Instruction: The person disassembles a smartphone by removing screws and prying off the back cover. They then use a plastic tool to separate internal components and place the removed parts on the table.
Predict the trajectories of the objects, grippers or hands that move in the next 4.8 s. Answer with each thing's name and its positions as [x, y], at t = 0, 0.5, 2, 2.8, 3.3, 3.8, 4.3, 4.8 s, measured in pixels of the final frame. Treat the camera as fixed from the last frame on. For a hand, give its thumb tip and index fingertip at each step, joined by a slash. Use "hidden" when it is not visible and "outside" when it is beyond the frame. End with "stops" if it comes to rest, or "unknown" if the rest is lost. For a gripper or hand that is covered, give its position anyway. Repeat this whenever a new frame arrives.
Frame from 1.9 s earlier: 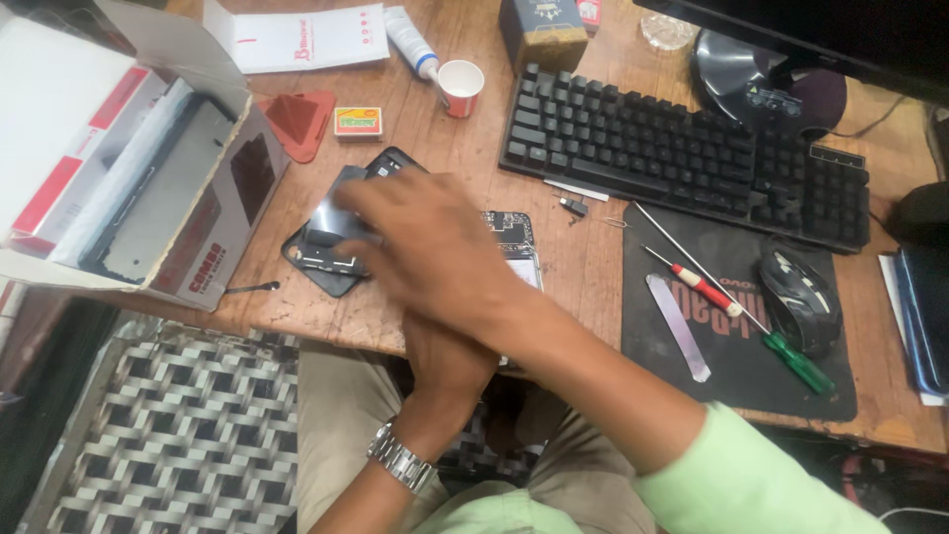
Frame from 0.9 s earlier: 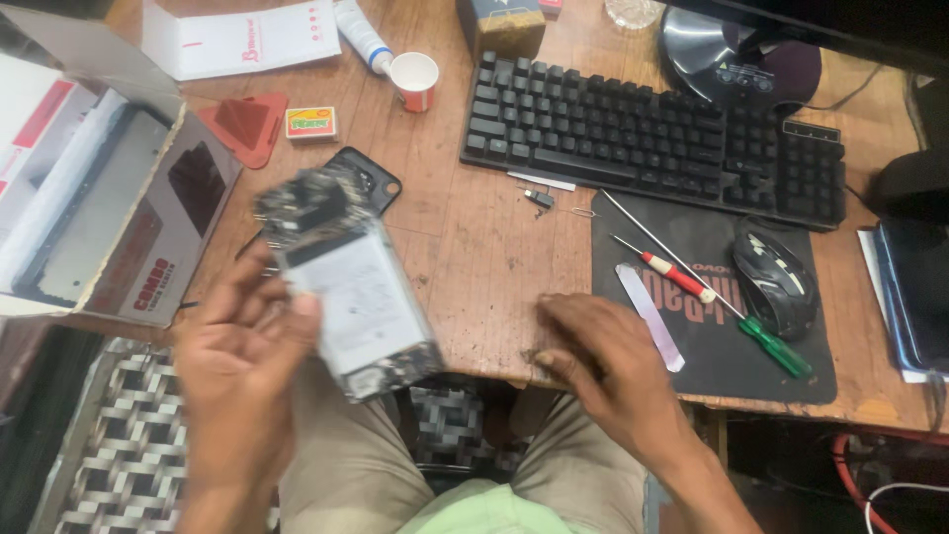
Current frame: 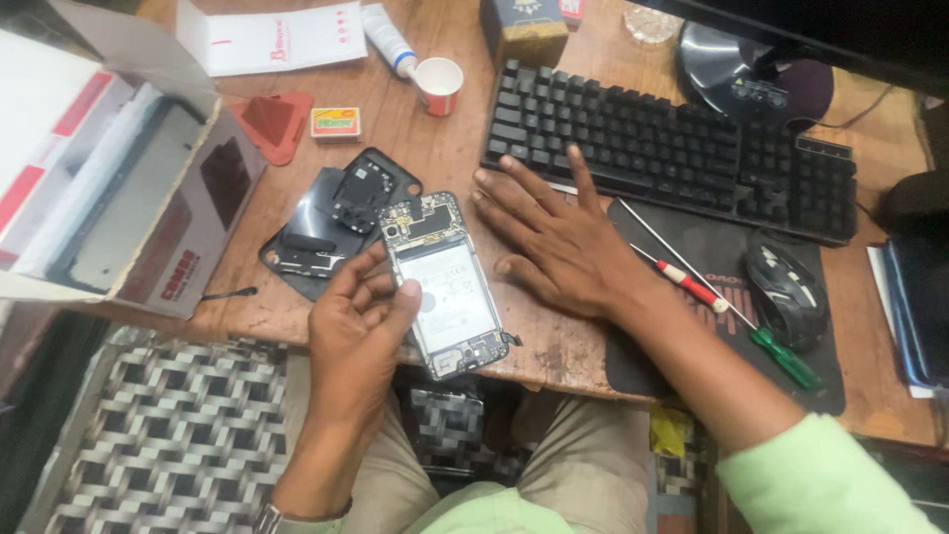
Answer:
opened smartphone with white battery: [445, 285] [490, 279] [502, 278] stops
left hand: [419, 287]/[396, 242] [472, 279]/[445, 240] [488, 281]/[475, 257] stops
right hand: [500, 254]/[483, 186] [573, 341]/[571, 310] [572, 337]/[562, 312] [564, 325]/[559, 305] [561, 328]/[546, 308] [541, 340]/[537, 322] [540, 337]/[541, 322] [561, 328]/[554, 308]

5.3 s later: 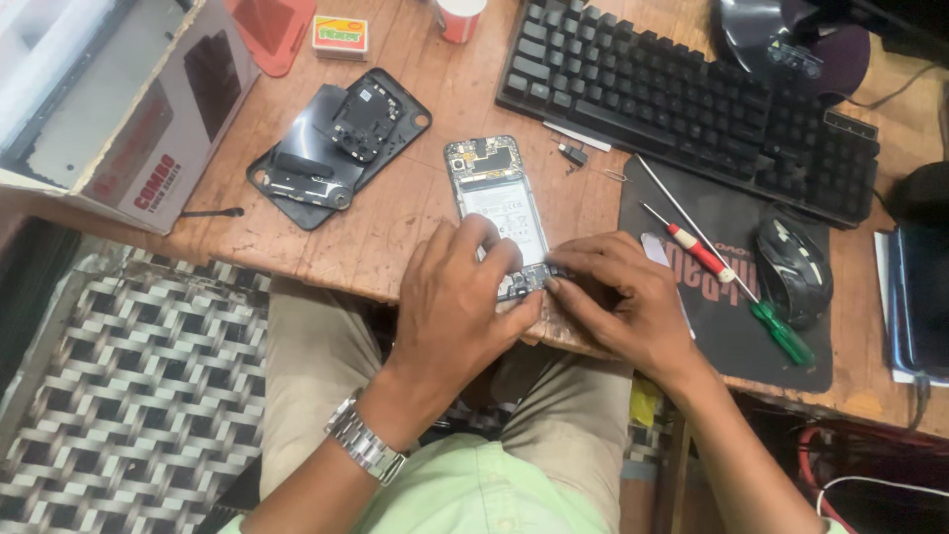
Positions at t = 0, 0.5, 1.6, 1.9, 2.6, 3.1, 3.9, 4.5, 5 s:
left hand: [537, 297]/[512, 268] [529, 283]/[516, 279] [512, 301]/[503, 285] [502, 297]/[495, 282] [516, 306]/[504, 247] [510, 300]/[504, 241] unknown
right hand: [558, 287]/[552, 258] [560, 285]/[554, 256] [534, 306]/[524, 271] [540, 318]/[520, 278] [557, 279]/[547, 258] [578, 287]/[545, 253] [554, 270]/[547, 251] [551, 260]/[546, 244] [554, 282]/[546, 263]

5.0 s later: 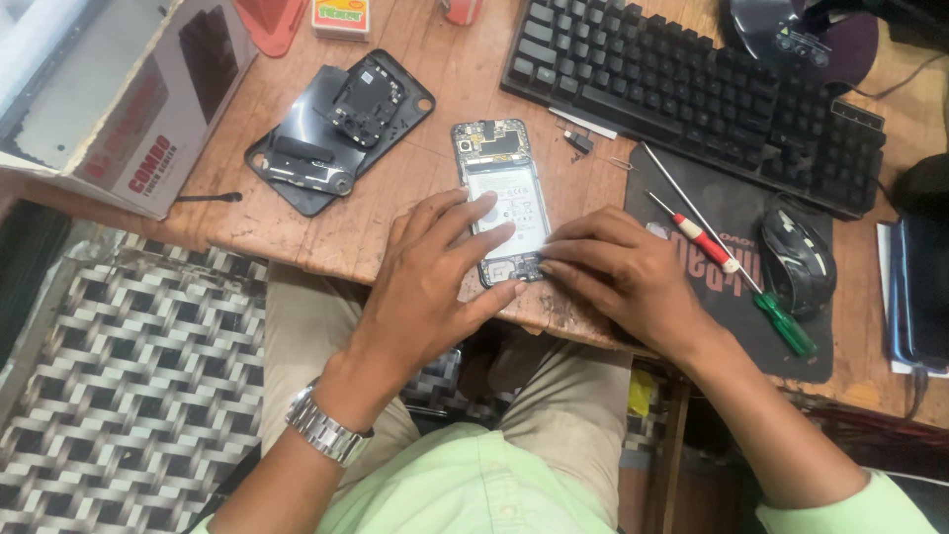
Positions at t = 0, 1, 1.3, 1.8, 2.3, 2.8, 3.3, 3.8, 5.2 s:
opened smartphone with white battery: [503, 203] [502, 205] [503, 205] [507, 204] [508, 205] [516, 216] [521, 227] [525, 227] [529, 225]
left hand: [513, 290]/[506, 227] [509, 292]/[506, 228] [511, 293]/[507, 229] [515, 296]/[498, 206] [501, 262]/[472, 176] [491, 284]/[467, 177] [504, 284]/[459, 152] stops
right hand: [555, 272]/[548, 252] [559, 281]/[540, 253] [548, 276]/[544, 252] [592, 235]/[587, 217] [578, 207]/[574, 186] [541, 172]/[541, 168] [524, 181]/[529, 167] [524, 180]/[530, 168] [557, 279]/[605, 184]

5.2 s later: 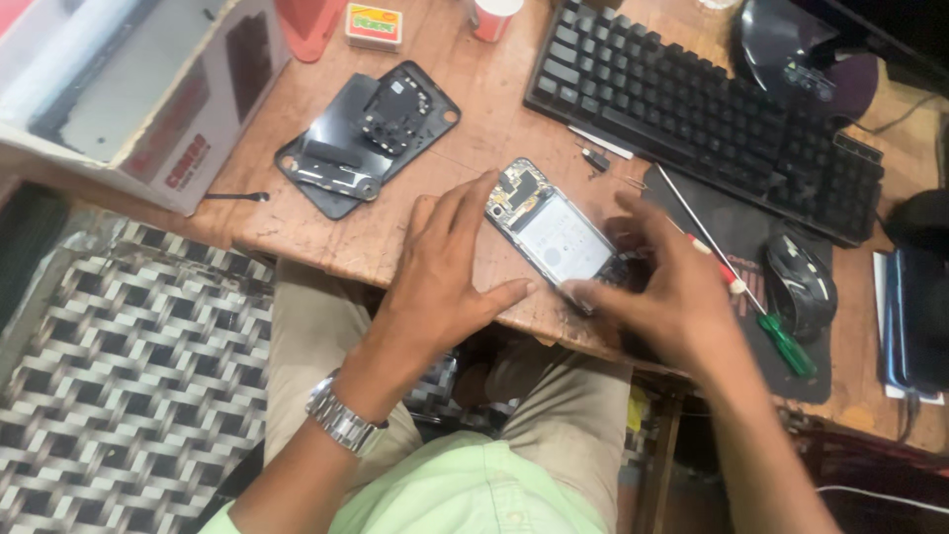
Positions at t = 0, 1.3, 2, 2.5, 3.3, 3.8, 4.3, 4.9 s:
opened smartphone with white battery: [552, 236] [544, 203] [549, 206] [549, 207] [550, 207] [554, 212] stops
flat metal pry tool: hidden [689, 291] [649, 265] [619, 220] [612, 217] [620, 223] stops
left hand: [524, 290]/[491, 170] [549, 231]/[543, 167] [553, 240]/[548, 170] [553, 239]/[549, 171] [553, 243]/[550, 174] stops
right hand: [576, 289]/[625, 199] [668, 298]/[699, 272] [634, 268]/[651, 244] [611, 238]/[622, 214] [607, 239]/[614, 210] [623, 233]/[610, 218] [631, 235]/[616, 221] [625, 238]/[618, 216]

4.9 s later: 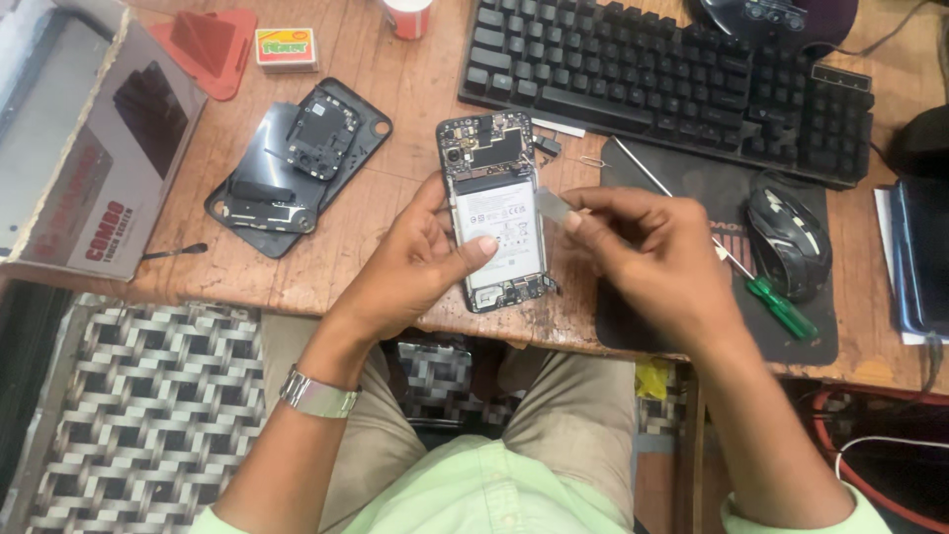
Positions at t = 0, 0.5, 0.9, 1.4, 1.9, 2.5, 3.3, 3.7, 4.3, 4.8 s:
flat metal pry tool: [560, 212] [550, 211] [554, 211] [551, 207] [546, 213] [549, 222] [549, 231] [548, 240] [552, 238] [590, 252]
left hand: [492, 243]/[491, 171] [494, 246]/[493, 173] [496, 247]/[497, 174] [497, 253]/[496, 179] [495, 264]/[490, 175] [489, 246]/[492, 173] [486, 245]/[482, 164] [487, 248]/[480, 158] stops
right hand: [574, 226]/[568, 202] [554, 231]/[559, 217] [562, 228]/[559, 225] [559, 221]/[551, 220] [552, 232]/[556, 219] [554, 237]/[557, 226] [553, 246]/[554, 238] [552, 255]/[557, 249] [553, 253]/[551, 261] [606, 251]/[609, 221]

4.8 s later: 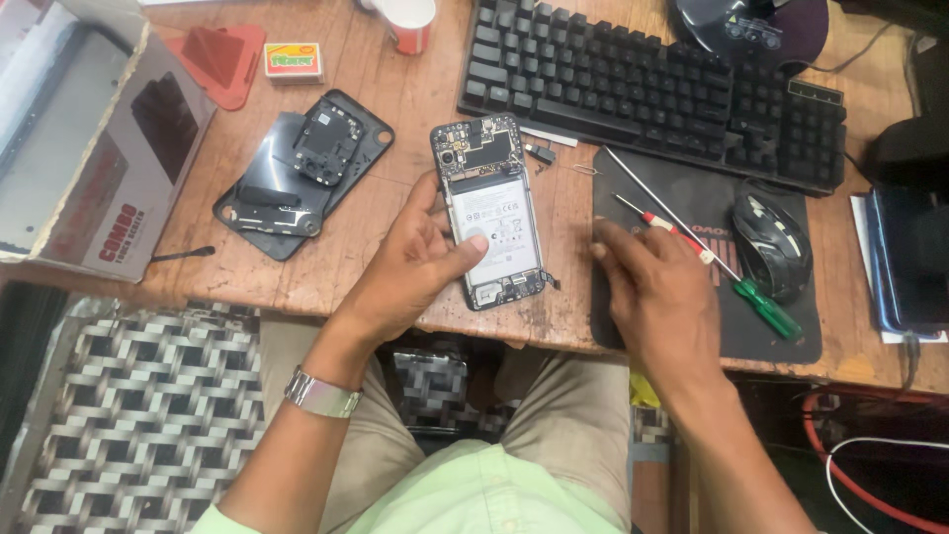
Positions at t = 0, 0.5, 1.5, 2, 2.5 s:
flat metal pry tool: [583, 251] [624, 264] stops
right hand: [597, 251]/[599, 223] [574, 228]/[577, 192] [533, 173]/[526, 166] [575, 206]/[571, 180] [551, 321]/[536, 282]

